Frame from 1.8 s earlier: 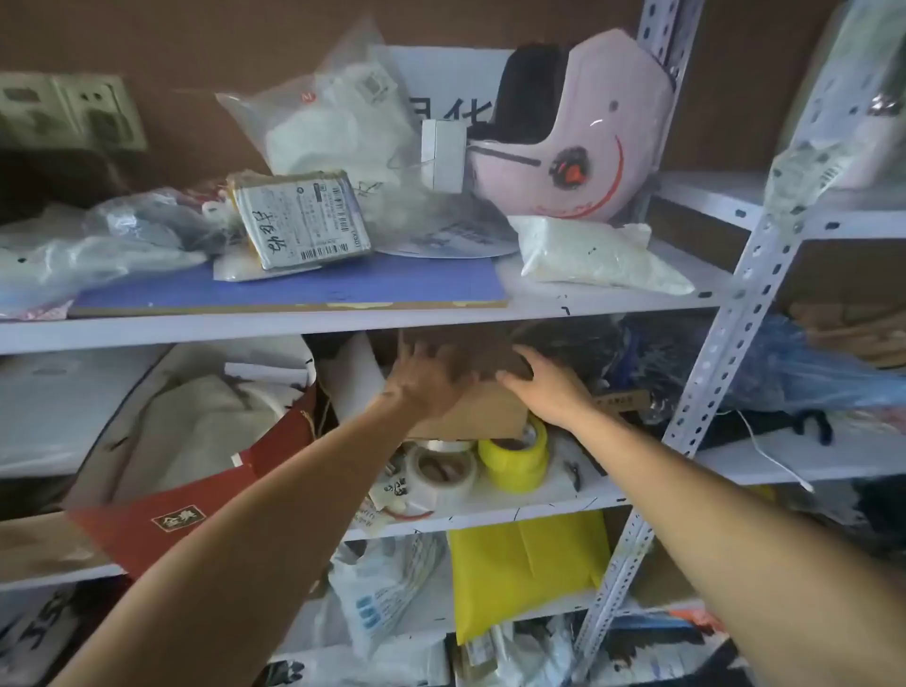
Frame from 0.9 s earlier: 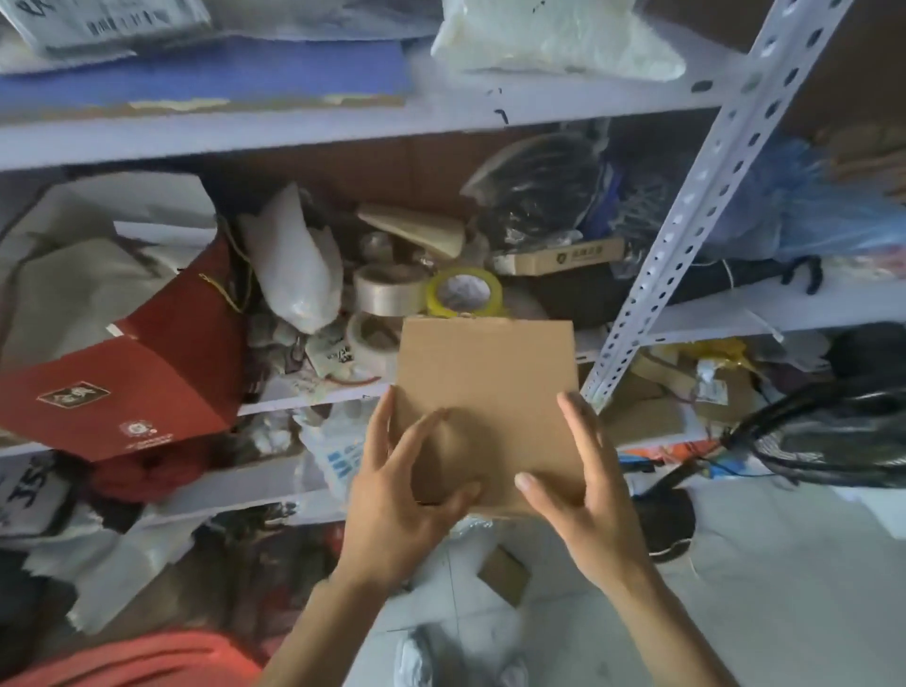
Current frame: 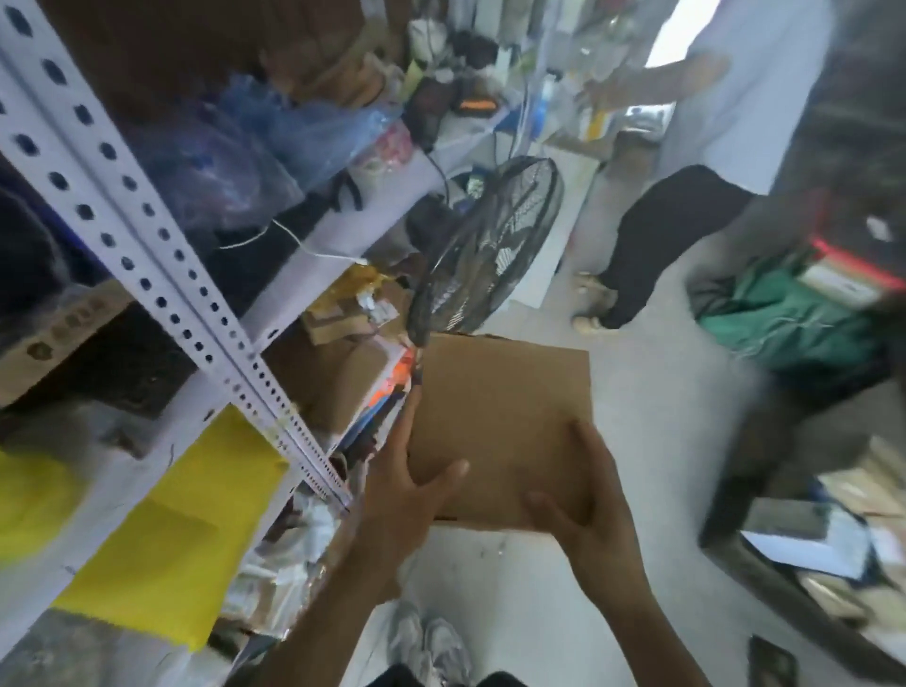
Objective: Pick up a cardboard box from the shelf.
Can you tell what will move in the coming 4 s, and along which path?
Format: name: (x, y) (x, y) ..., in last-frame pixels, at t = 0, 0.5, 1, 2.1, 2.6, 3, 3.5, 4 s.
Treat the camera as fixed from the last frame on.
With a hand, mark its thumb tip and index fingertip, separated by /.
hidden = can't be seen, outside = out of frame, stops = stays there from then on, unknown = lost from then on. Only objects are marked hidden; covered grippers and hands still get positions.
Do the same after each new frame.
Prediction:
flat square cardboard box: (500, 432) (757, 525) outside outside outside outside outside outside
left hand: (466, 461)/(421, 385) (704, 541)/(692, 428) outside outside outside outside outside outside
right hand: (524, 494)/(574, 419) (750, 598)/(870, 591) outside outside outside outside outside outside

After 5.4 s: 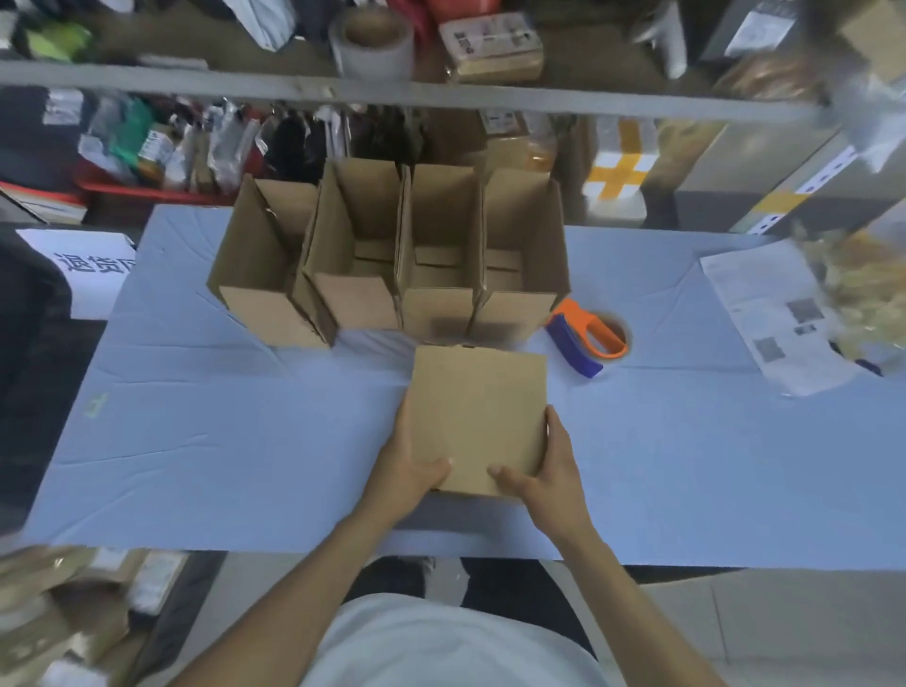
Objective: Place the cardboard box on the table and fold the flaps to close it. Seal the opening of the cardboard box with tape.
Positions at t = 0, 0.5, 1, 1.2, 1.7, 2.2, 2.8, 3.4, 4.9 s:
flat square cardboard box: (477, 421) (472, 464) (471, 467) (472, 463) (473, 460) (473, 459) (472, 456) (472, 454) (448, 417)
left hand: (455, 461)/(410, 390) (472, 383)/(474, 382) (466, 382)/(471, 387) (466, 381)/(468, 384) (463, 380)/(467, 383) (459, 381)/(448, 370) (472, 386)/(468, 371) (469, 370)/(470, 375) (541, 442)/(524, 403)
right hand: (492, 469)/(531, 405) (499, 485)/(541, 429) (488, 391)/(485, 384) (490, 385)/(486, 382) (492, 381)/(487, 380) (498, 382)/(488, 379) (500, 380)/(488, 375) (498, 372)/(494, 379) (606, 339)/(603, 338)

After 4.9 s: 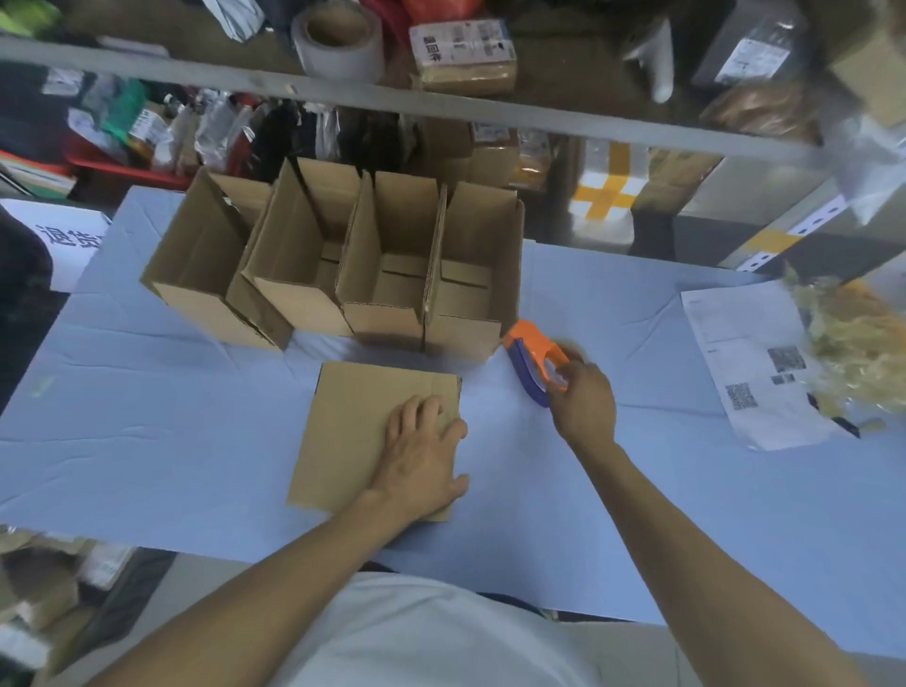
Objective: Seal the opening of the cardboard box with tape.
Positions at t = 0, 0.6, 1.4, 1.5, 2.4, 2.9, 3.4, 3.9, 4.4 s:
flat square cardboard box: (378, 439) (374, 463) (373, 468) (373, 468) (373, 468) (372, 462) (369, 468) stops
orange and blue tape dispenser: (544, 361) (537, 428) (505, 505) (495, 506) (540, 471) (521, 457) (508, 474) (523, 462) (505, 506)
left hand: (470, 476)/(460, 433) (460, 448)/(459, 423) (451, 469)/(460, 480) (446, 473)/(457, 491) (406, 442)/(413, 461) (412, 429)/(409, 439) (463, 459)/(433, 455) (442, 429)/(454, 417) (457, 482)/(466, 482)
right hand: (555, 374)/(554, 371) (553, 460)/(544, 425) (507, 542)/(510, 482) (502, 541)/(502, 487) (548, 495)/(555, 459) (538, 480)/(537, 443) (511, 487)/(518, 463) (517, 488)/(532, 450) (517, 544)/(508, 489)

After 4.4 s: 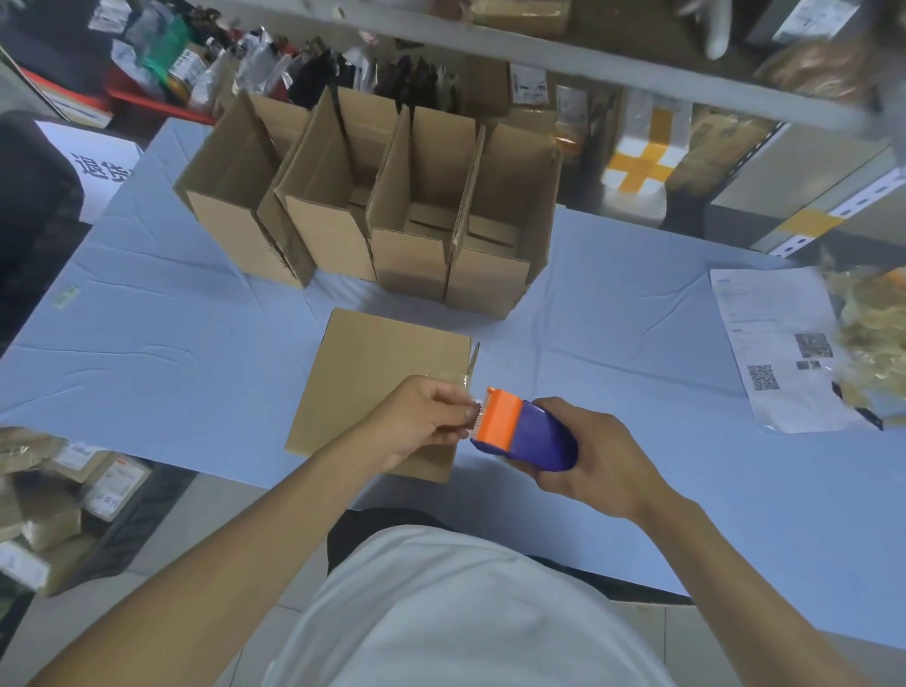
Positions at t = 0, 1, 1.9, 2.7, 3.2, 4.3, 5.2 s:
flat square cardboard box: (382, 392) (382, 392) (385, 393) (384, 392) (383, 394) (306, 381) (334, 394)
orange and blue tape dispenser: (524, 431) (535, 446) (504, 440) (533, 398) (546, 414) (550, 420) (550, 420)
left hand: (474, 412)/(483, 412) (406, 415)/(400, 424) (442, 425)/(448, 418) (464, 439)/(468, 441) (459, 454)/(461, 448) (324, 467)/(313, 426) (343, 337)/(349, 335)
right hand: (531, 475)/(526, 421) (533, 477)/(537, 430) (517, 471)/(515, 427) (530, 409)/(551, 391) (551, 456)/(544, 414) (367, 447)/(359, 401) (369, 347)/(363, 343)

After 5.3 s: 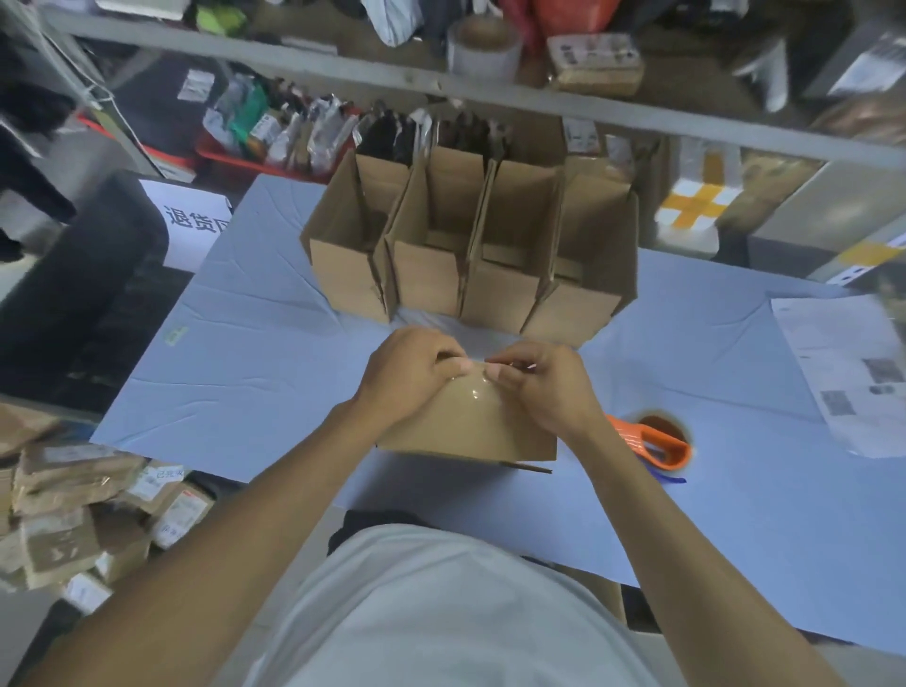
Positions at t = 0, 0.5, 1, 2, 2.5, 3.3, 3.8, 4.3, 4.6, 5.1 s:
flat square cardboard box: (467, 411) (472, 405) (472, 409) (484, 401) (471, 416) (483, 448) (484, 443) (484, 448) (486, 448) (472, 443)
left hand: (466, 359)/(466, 362) (459, 352)/(463, 361) (467, 350)/(467, 364) (445, 372)/(417, 334) (489, 389)/(476, 328) (488, 372)/(488, 365) (487, 367)/(486, 367) (491, 365)/(489, 368) (491, 367)/(492, 372) (526, 432)/(485, 372)
right hand: (491, 366)/(485, 362) (485, 365)/(482, 363) (487, 359)/(479, 361) (519, 395)/(549, 378) (520, 436)/(532, 385) (508, 388)/(506, 369) (513, 371)/(505, 374) (511, 370)/(500, 376) (512, 370)/(505, 376) (527, 381)/(552, 416)

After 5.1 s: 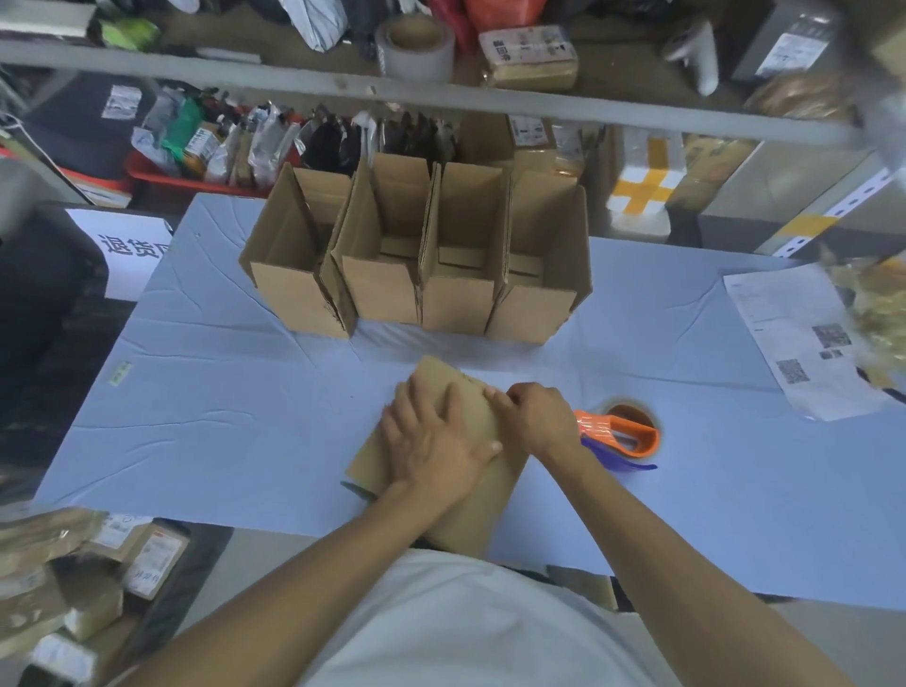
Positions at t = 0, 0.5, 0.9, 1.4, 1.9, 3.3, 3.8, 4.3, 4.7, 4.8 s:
flat square cardboard box: (440, 456) (425, 422) (417, 423) (415, 420) (415, 420) (417, 417) (418, 424) stops
orange and blue tape dispenser: (616, 435) (596, 430) (580, 413) (533, 418) (528, 405) (543, 425) (551, 408) (543, 419) stops
left hand: (495, 438)/(448, 380) (470, 460)/(469, 368) (472, 432)/(468, 373) (491, 387)/(505, 398) (477, 385)/(481, 390) (479, 411)/(492, 405) (480, 405)/(502, 410) (492, 397)/(500, 405) (488, 409)/(488, 412) (487, 407)/(485, 414)
right hand: (491, 385)/(519, 418) (583, 430)/(603, 414) (603, 433)/(598, 390) (531, 457)/(536, 405) (528, 440)/(530, 391) (547, 447)/(542, 417) (566, 441)/(566, 410) (541, 457)/(539, 409) stops

